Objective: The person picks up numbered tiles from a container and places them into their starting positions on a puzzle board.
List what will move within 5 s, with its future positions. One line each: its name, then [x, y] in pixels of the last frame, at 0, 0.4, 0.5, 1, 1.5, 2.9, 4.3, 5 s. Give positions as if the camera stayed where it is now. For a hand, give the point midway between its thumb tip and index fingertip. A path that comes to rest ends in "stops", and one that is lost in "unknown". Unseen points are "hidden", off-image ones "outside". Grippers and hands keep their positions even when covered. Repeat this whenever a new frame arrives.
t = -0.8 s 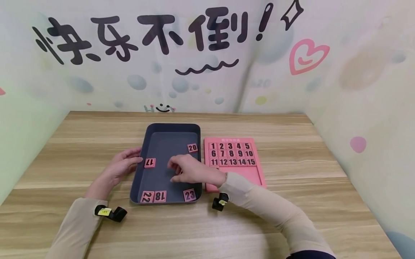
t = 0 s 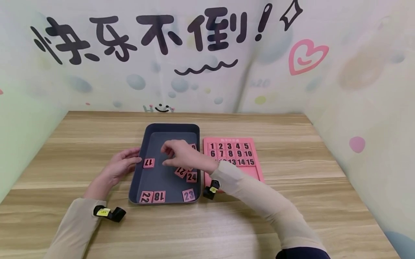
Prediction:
pink number 17 tile: [149, 163] [149, 163] [149, 163] [149, 163] [151, 160] [216, 163] [226, 174] [229, 176]
right hand: [162, 159] [148, 155] [147, 154] [149, 160] [153, 160] [216, 165] [225, 175] [230, 177]

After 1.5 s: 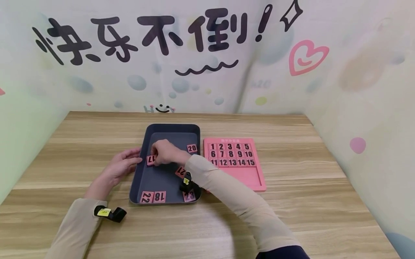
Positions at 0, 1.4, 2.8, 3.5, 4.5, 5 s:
pink number 17 tile: [152, 160] [217, 163] [226, 174] [229, 176] [224, 172] [224, 171]
right hand: [153, 160] [216, 165] [225, 175] [230, 178] [224, 172] [200, 161]

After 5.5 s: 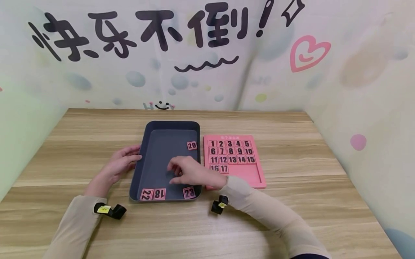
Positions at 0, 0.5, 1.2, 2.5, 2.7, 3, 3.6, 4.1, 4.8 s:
pink number 18 tile: [160, 194] [160, 194] [162, 187] [236, 172] [237, 173] [239, 173] [240, 174] [235, 171] [233, 169]
right hand: [169, 177] [160, 191] [163, 188] [236, 175] [235, 175] [236, 176] [239, 175] [235, 173] [222, 159]

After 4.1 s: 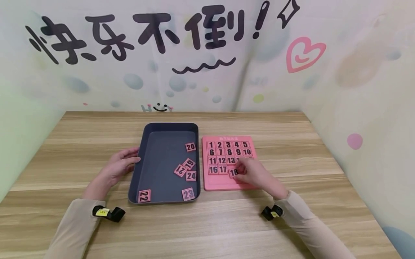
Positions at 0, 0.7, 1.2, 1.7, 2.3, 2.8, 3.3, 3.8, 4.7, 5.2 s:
pink number 19 tile: [189, 165] [189, 165] [189, 165] [188, 164] [186, 163] [193, 158] [225, 161] [243, 169] stops
right hand: [234, 174] [220, 160] [189, 155] [184, 161] [184, 163] [191, 159] [223, 162] [241, 170] [232, 163] [200, 144]

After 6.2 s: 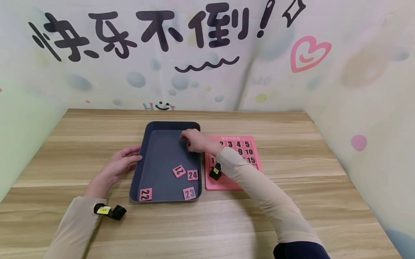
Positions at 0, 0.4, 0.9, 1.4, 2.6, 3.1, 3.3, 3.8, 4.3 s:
pink number 20 tile: [189, 145] [183, 147] [183, 146] [186, 144] [252, 166] stops
right hand: [183, 143] [176, 144] [180, 147] [184, 144] [250, 167] [252, 170] [251, 169] [219, 153] [184, 159]

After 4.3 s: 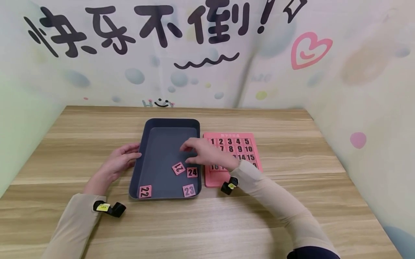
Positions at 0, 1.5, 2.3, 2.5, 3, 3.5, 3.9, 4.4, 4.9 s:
pink number 21 tile: [178, 168] [192, 156] [217, 162] [217, 163] [216, 165] [215, 171] [215, 176] stops
right hand: [183, 156] [190, 156] [213, 163] [213, 164] [216, 164] [215, 173] stops

